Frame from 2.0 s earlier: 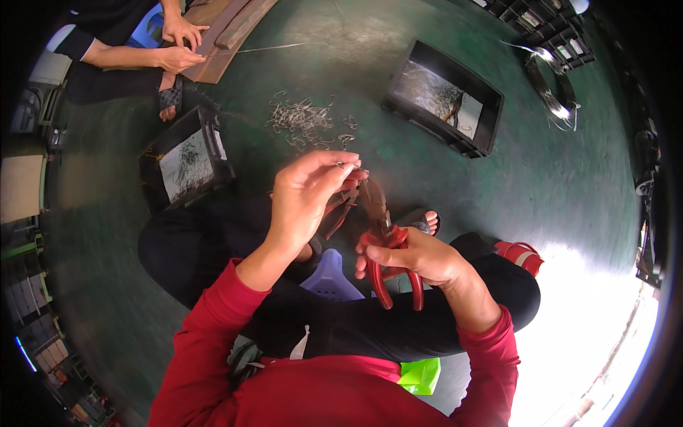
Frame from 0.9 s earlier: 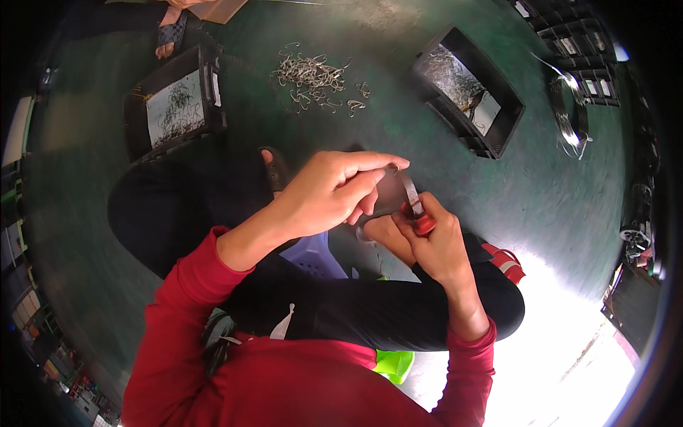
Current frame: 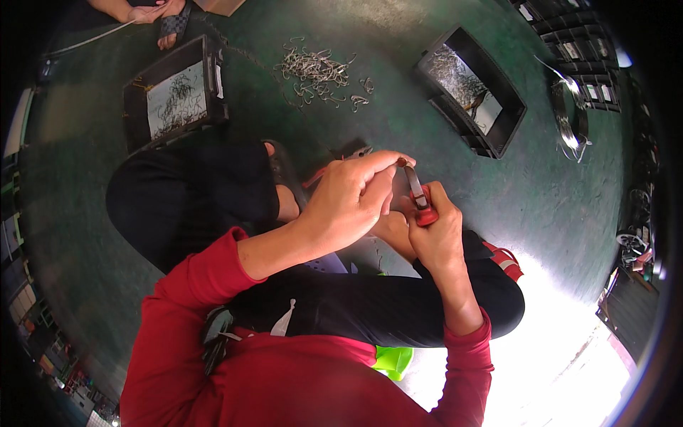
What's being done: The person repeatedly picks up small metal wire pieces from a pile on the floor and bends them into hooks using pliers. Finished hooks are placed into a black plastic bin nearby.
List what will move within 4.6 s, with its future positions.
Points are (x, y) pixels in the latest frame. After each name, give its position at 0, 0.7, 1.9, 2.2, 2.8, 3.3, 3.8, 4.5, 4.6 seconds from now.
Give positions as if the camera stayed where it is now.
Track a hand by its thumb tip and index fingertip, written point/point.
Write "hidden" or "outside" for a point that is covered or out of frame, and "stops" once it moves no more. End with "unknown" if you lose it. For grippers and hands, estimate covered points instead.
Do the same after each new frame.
red-handled cutting pliers: (424, 208) (440, 222) (438, 221) (452, 204) (439, 205) (440, 209) (433, 208) stops
small metal wire hook: (400, 162) (403, 129) hidden hidden hidden hidden hidden hidden hidden
small metal wire hook: hidden hidden (371, 75) (428, 89) (454, 131) (437, 142) (420, 153) (417, 159) (416, 160)
left hand: (391, 169)/(411, 163) (404, 145)/(409, 130) (367, 76)/(365, 77) (422, 73)/(423, 67) (431, 121)/(434, 116) (411, 132)/(426, 122) (408, 156)/(431, 153) (404, 159)/(424, 161) (402, 159)/(423, 163)
right hand: (398, 210)/(417, 199) (445, 230)/(455, 218) (442, 229)/(451, 218) (437, 213)/(447, 202) (419, 216)/(412, 209) (421, 217)/(427, 215) (411, 221)/(414, 216) stops

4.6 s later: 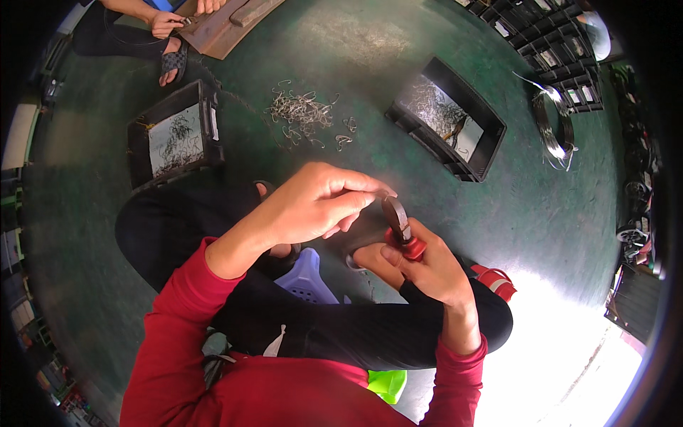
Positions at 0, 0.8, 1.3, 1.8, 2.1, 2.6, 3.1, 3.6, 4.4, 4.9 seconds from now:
red-handled cutting pliers: (408, 241) (406, 243) (410, 238) (410, 235) (409, 233) (408, 228) (389, 240) (396, 238) (402, 233) (404, 235)
small metal wire hook: (381, 195) (383, 195) (383, 196) (382, 197) (382, 196) (377, 180) (372, 163) (374, 172) (373, 182) (372, 190)
left hand: (367, 196)/(388, 197) (369, 199)/(389, 199) (367, 202)/(388, 198) (366, 205)/(382, 200) (369, 209)/(376, 206) (367, 193)/(378, 190) (364, 165)/(372, 161) (363, 164)/(378, 151) (367, 191)/(376, 183) (362, 192)/(378, 192)
right hand: (383, 253)/(389, 242) (381, 255)/(388, 244) (383, 247)/(399, 239) (384, 236)/(399, 230) (386, 233)/(401, 226) (388, 239)/(398, 229) (374, 251)/(357, 261) (372, 245)/(370, 253) (379, 240)/(392, 237) (391, 242)/(402, 231)

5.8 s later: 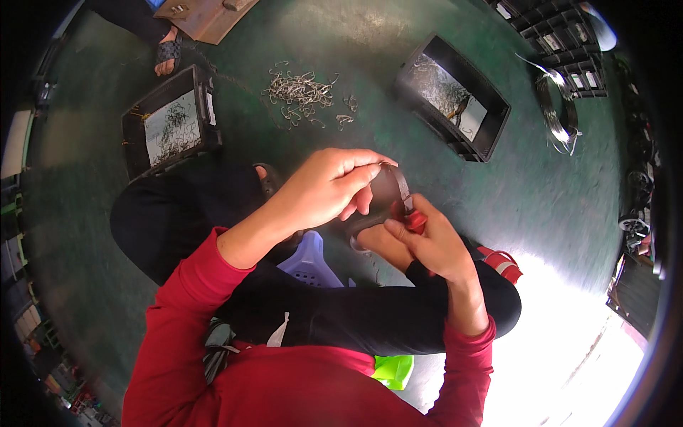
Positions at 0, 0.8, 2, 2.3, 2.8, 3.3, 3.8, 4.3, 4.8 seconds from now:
red-handled cutting pliers: (412, 216) (413, 224) (419, 217) (418, 215) (423, 203) (432, 224) (429, 240) (428, 223) (440, 204)
small metal wire hook: hidden hidden hidden hidden hidden hidden hidden (330, 119) (403, 125)
left hand: (375, 169)/(393, 168) (374, 176)/(399, 180) (381, 178)/(401, 181) (378, 178)/(398, 179) (384, 184)/(402, 161) (440, 116)/(437, 104) (317, 116)/(317, 113) (327, 121)/(325, 118) (401, 127)/(405, 131)
right hand: (391, 225)/(401, 215) (389, 233)/(397, 227) (391, 216)/(405, 214) (391, 209)/(408, 210) (399, 211)/(412, 204) (438, 231)/(444, 224) (440, 250)/(443, 238) (433, 233)/(438, 220) (421, 211)/(431, 204)

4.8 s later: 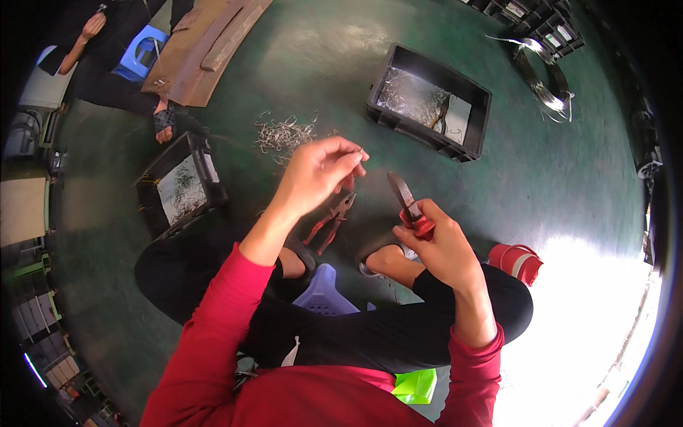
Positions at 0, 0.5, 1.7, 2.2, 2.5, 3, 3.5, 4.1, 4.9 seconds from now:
red-handled cutting pliers: (417, 219) (393, 232) (391, 231) (397, 225) (400, 223) (389, 236) (384, 241) (391, 241) (390, 238)
small metal wire hook: (361, 153) (346, 185) (338, 192) (334, 195) (335, 196) (340, 201) (343, 202) (345, 212) (342, 215)
left hand: (358, 157)/(365, 158) (328, 192)/(339, 181) (326, 200)/(321, 229) (321, 198)/(320, 237) (320, 198)/(316, 238) (330, 207)/(348, 199) (332, 208)/(355, 203) (333, 224)/(348, 216) (330, 228)/(340, 231)
right hand: (398, 230)/(410, 221) (373, 246)/(385, 234) (378, 240)/(392, 232) (403, 227)/(400, 211) (410, 227)/(405, 207) (372, 248)/(382, 236) (362, 255)/(371, 249) (367, 253)/(381, 243) (368, 240)/(381, 232)

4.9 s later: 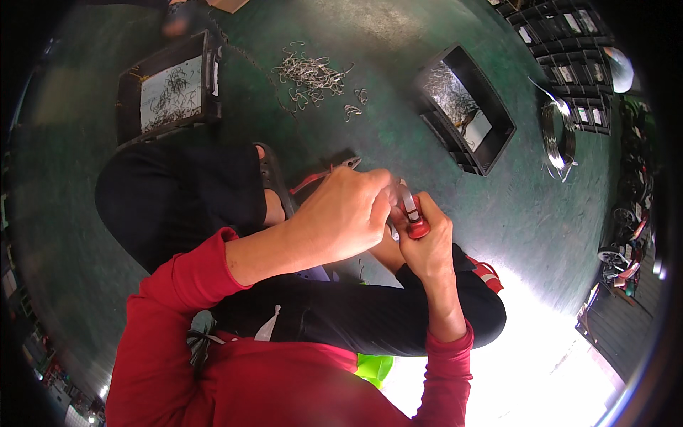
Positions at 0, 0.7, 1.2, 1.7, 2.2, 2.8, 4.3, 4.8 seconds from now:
red-handled cutting pliers: (415, 221) (417, 209) (452, 207) (455, 210) (444, 204) (403, 216) (411, 223) (413, 223)
small metal wire hook: (395, 185) (395, 167) (407, 174) (401, 196) (405, 170) (402, 151) (396, 170) (396, 166)
left hand: (377, 193)/(385, 200) (381, 175)/(388, 185) (407, 176)/(426, 190) (409, 194)/(431, 197) (391, 174)/(393, 172) (385, 158)/(393, 147) (389, 172)/(407, 175) (388, 167)/(408, 170)
right hand: (392, 216)/(408, 212) (400, 210)/(415, 207) (436, 194)/(415, 189) (423, 208)/(421, 195) (417, 200)/(421, 199) (380, 220)/(388, 220) (387, 233)/(395, 231) (390, 232)/(396, 228)

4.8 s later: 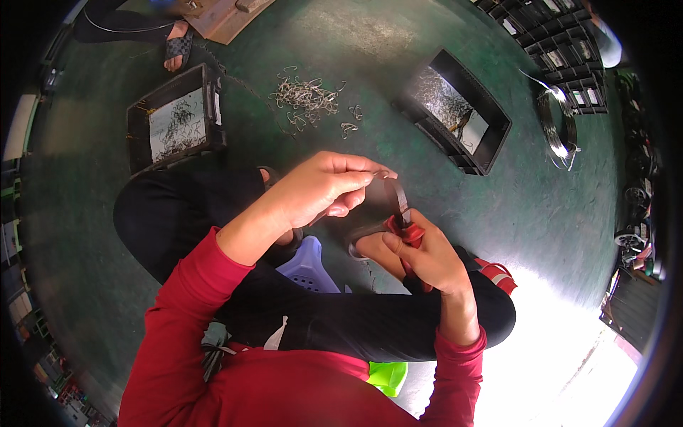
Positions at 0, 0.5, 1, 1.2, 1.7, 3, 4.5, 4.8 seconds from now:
red-handled cutting pliers: (407, 227) (407, 228) (414, 226) (412, 225) (411, 225) (441, 233) (422, 245) (421, 243)
small metal wire hook: (381, 174) (383, 178) (384, 182) (385, 182) (387, 185) (413, 159) hidden hidden
left hand: (373, 175)/(394, 176) (374, 180)/(395, 180) (375, 189)/(391, 192) (376, 189)/(391, 193) (377, 192)/(392, 196) (405, 154)/(404, 156) (347, 119)/(353, 114) (348, 119)/(352, 116)
right hand: (384, 238)/(392, 234) (385, 237)/(392, 232) (387, 229)/(401, 223) (388, 225)/(402, 220) (390, 216)/(405, 215) (445, 245)/(453, 223) (423, 248)/(430, 229) (421, 248)/(430, 228)

